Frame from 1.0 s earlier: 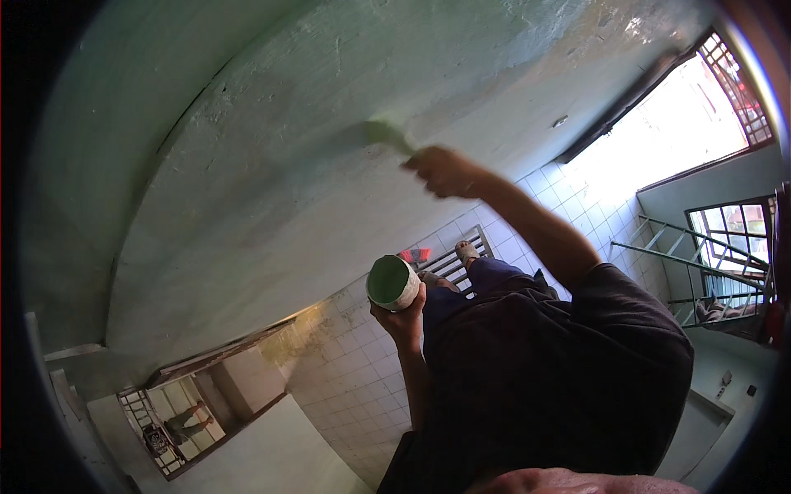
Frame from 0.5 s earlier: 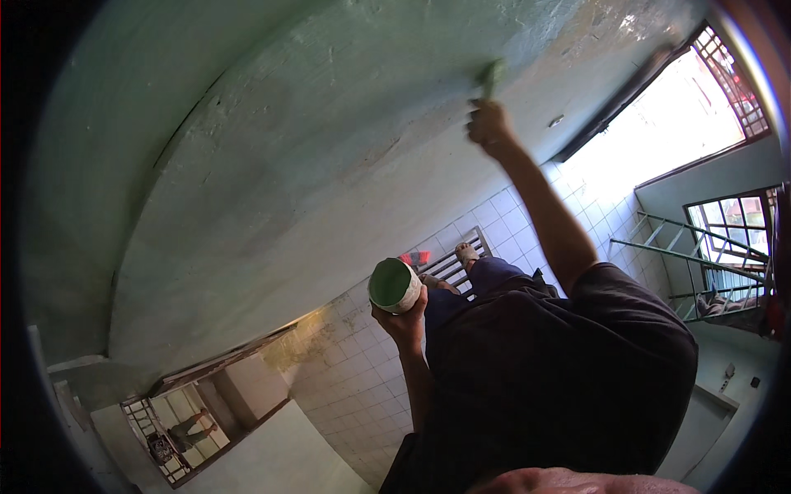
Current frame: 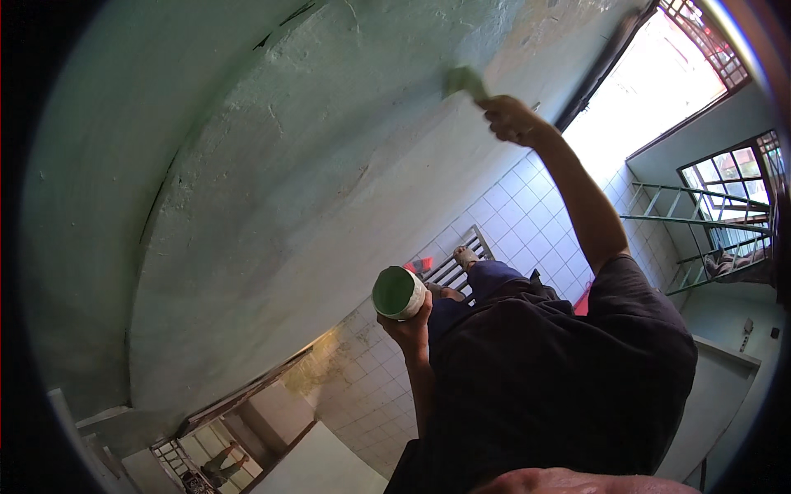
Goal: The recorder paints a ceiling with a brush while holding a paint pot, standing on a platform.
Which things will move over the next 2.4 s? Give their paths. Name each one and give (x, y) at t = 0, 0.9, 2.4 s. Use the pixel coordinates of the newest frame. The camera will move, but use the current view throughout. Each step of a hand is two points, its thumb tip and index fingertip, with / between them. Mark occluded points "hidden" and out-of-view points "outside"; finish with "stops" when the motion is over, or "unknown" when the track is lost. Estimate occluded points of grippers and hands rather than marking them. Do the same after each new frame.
green paintbrush: (468, 84) (511, 78) (392, 235)
right hand: (479, 99)/(484, 108) (498, 96)/(500, 103) (408, 226)/(425, 251)

